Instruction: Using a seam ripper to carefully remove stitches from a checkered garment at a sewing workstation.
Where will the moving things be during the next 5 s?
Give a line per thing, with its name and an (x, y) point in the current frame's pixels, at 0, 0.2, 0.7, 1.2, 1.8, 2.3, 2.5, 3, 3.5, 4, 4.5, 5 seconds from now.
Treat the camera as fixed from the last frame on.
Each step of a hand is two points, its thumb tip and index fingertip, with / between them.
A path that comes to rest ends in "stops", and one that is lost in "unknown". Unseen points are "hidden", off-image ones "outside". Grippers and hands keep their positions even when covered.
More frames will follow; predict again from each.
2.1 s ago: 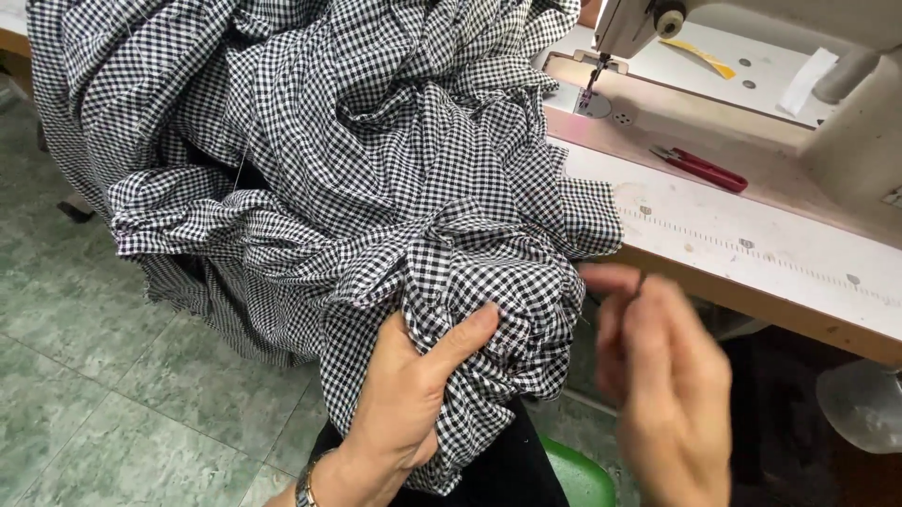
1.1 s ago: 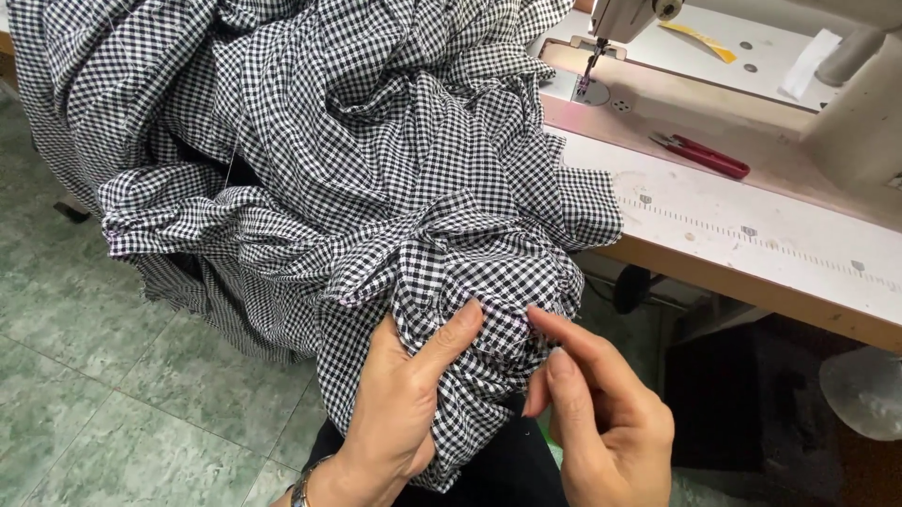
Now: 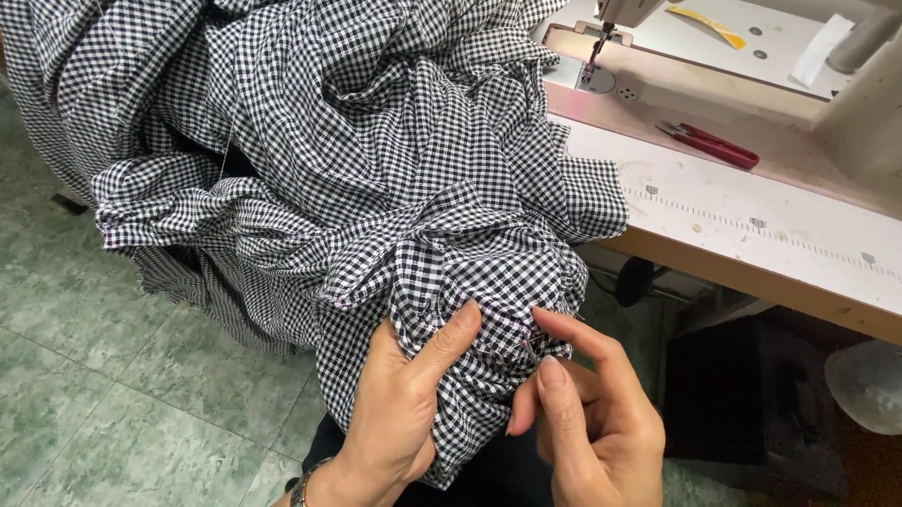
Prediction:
black-and-white checkered garment: (403, 200) (403, 200) (403, 201) (404, 202) (402, 202) (402, 203) (401, 203) (402, 213) (412, 232) stops
blue-handled seam ripper: (538, 359) (537, 359) (536, 361) (532, 363) (531, 365) (531, 364) (530, 362) (530, 360) (549, 376) (541, 384) (532, 377) (531, 380)
left hand: (470, 311)/(475, 281) (471, 311)/(475, 282) (469, 314)/(465, 280) (485, 327)/(475, 296) (480, 321)/(473, 282) (480, 319)/(474, 284) (481, 320)/(475, 288) (492, 324)/(480, 295) (493, 328)/(485, 297) (496, 333)/(486, 302) stops
right hand: (548, 365)/(536, 313) (549, 365)/(535, 315) (548, 366)/(535, 316) (543, 368)/(532, 319) (545, 368)/(532, 318) (543, 367)/(531, 316) (542, 366)/(528, 317) (530, 373)/(530, 323) (558, 383)/(545, 342) (545, 391)/(527, 349) (540, 384)/(528, 337) (537, 383)/(526, 340)

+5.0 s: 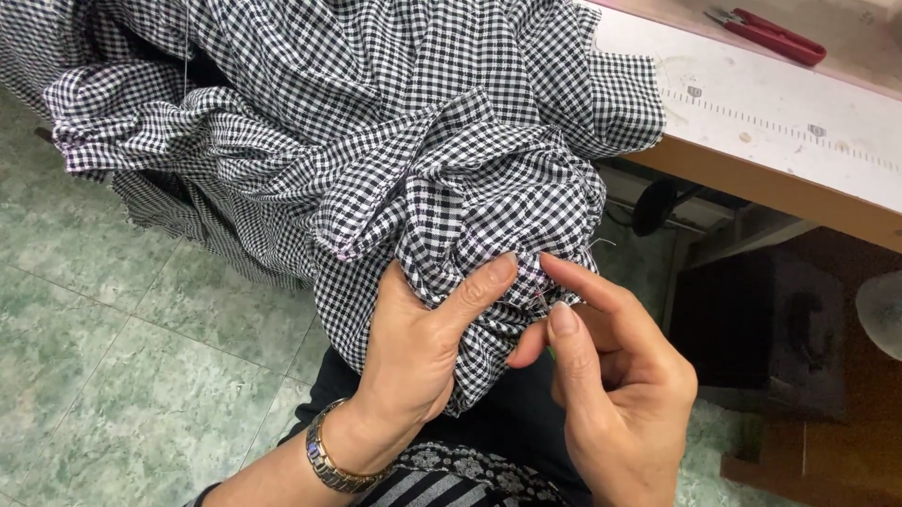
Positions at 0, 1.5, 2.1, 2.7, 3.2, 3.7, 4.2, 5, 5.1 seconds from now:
blue-handled seam ripper: (548, 307) (554, 302) (553, 301) (551, 301) (550, 301) (552, 294) (584, 267) (556, 313) (556, 313)
left hand: (510, 262)/(495, 224) (503, 256)/(489, 214) (502, 258)/(485, 213) (502, 263)/(477, 209) (504, 265)/(476, 210) (515, 270)/(501, 240) (529, 284)/(512, 247) (527, 277)/(514, 250) (527, 276)/(513, 251)
right hand: (556, 311)/(543, 264) (564, 307)/(552, 258) (561, 305)/(552, 258) (560, 307)/(555, 261) (559, 307)/(558, 265) (556, 300)/(557, 260) (589, 280)/(560, 292) (566, 321)/(562, 274) (564, 321)/(560, 273)

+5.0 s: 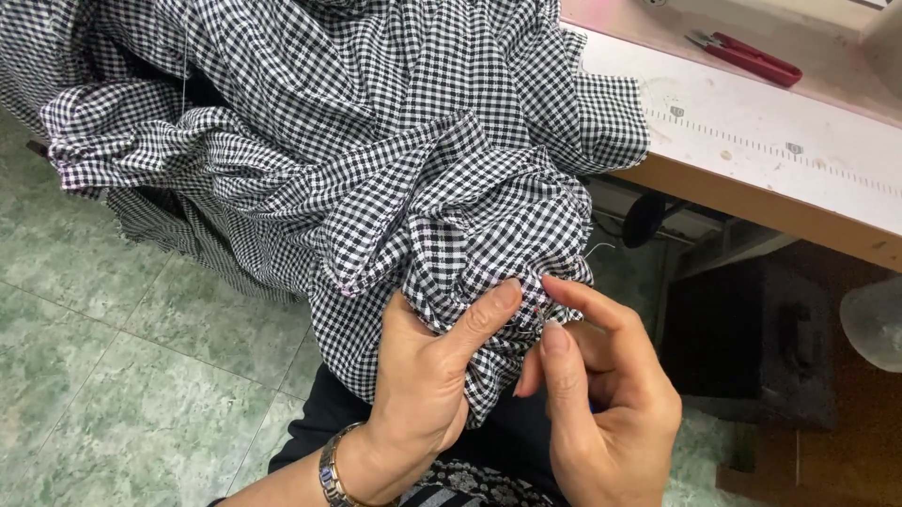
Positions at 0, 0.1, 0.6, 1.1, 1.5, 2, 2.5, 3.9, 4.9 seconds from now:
blue-handled seam ripper: (544, 323) (544, 322) (544, 321) (543, 321) (544, 322) (542, 323) (543, 321) (565, 318) (598, 393)
left hand: (516, 288)/(503, 262) (515, 287)/(502, 263) (513, 287)/(503, 269) (512, 288)/(502, 272) (511, 291)/(501, 269) (511, 292)/(502, 271) (512, 292)/(504, 272) (509, 288)/(490, 240) (509, 288)/(491, 242)
right hand: (553, 330)/(549, 285) (551, 330)/(547, 285) (553, 327)/(545, 286) (553, 331)/(545, 287) (553, 329)/(546, 288) (552, 330)/(545, 288) (550, 327)/(547, 291) (572, 326)/(560, 288) (557, 331)/(555, 288)

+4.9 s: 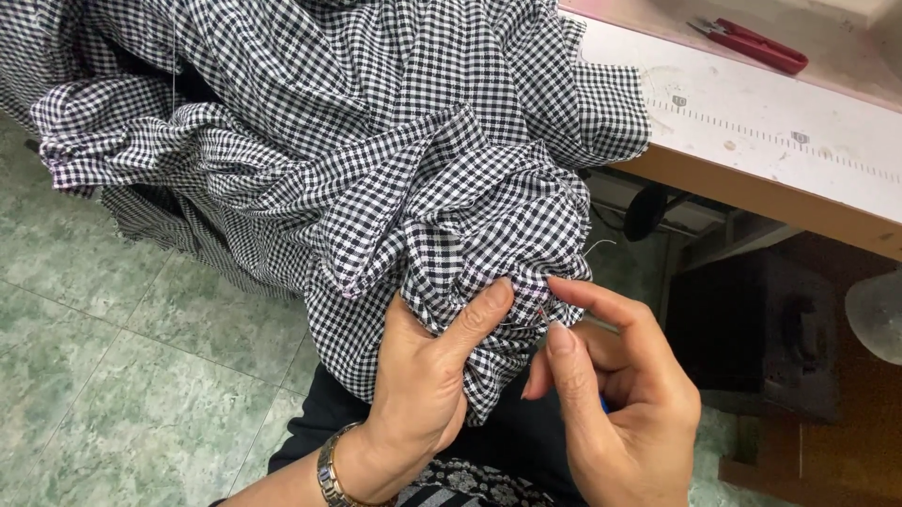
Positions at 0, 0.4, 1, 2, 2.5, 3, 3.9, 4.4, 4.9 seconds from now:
blue-handled seam ripper: (598, 394) (551, 324) (598, 395) (583, 383) (581, 382) (581, 384) (551, 323) (594, 394) (597, 392)

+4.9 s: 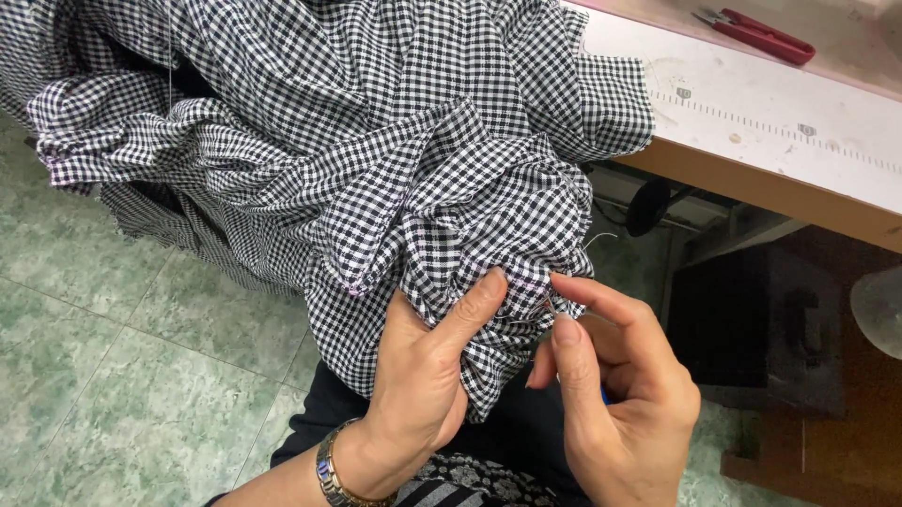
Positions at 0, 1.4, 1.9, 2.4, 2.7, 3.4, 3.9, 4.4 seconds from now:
blue-handled seam ripper: (599, 389) (621, 368) (601, 350) (591, 336) (590, 303) (623, 265) (591, 342) (601, 313)
left hand: (499, 279)/(477, 227) (511, 286)/(493, 252) (492, 333)/(511, 280) (487, 269)/(484, 249) (464, 251)/(487, 238) (510, 266)/(505, 262) (520, 275)/(507, 282) (514, 272)/(509, 281)
right hand: (563, 321)/(556, 284) (569, 322)/(561, 293) (537, 320)/(566, 264) (548, 298)/(535, 278) (549, 296)/(551, 321) (618, 286)/(570, 267) (537, 313)/(545, 316) (555, 297)/(559, 300)

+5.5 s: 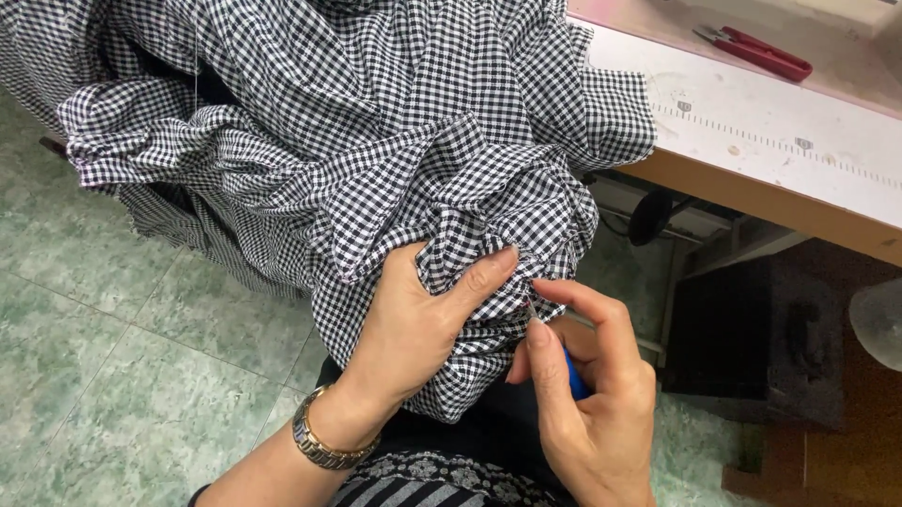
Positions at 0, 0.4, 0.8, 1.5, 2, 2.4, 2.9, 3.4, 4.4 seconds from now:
blue-handled seam ripper: (569, 369) (580, 367) (569, 362) (599, 334) (589, 311) (599, 301) (587, 333) (571, 325) (598, 271)
left hand: (511, 253)/(508, 278) (521, 302)/(504, 277) (514, 282)/(481, 298) (537, 278)/(537, 270) (533, 280)/(509, 300) (540, 300)/(542, 286) (511, 288)/(478, 303) (497, 291)/(467, 309) (507, 231)/(470, 253)
right hand: (533, 328)/(540, 289) (549, 319)/(547, 290) (540, 316)/(534, 282) (550, 318)/(546, 276) (548, 285)/(552, 289) (557, 289)/(558, 301) (539, 317)/(545, 324) (540, 313)/(536, 320) (550, 253)/(550, 240)

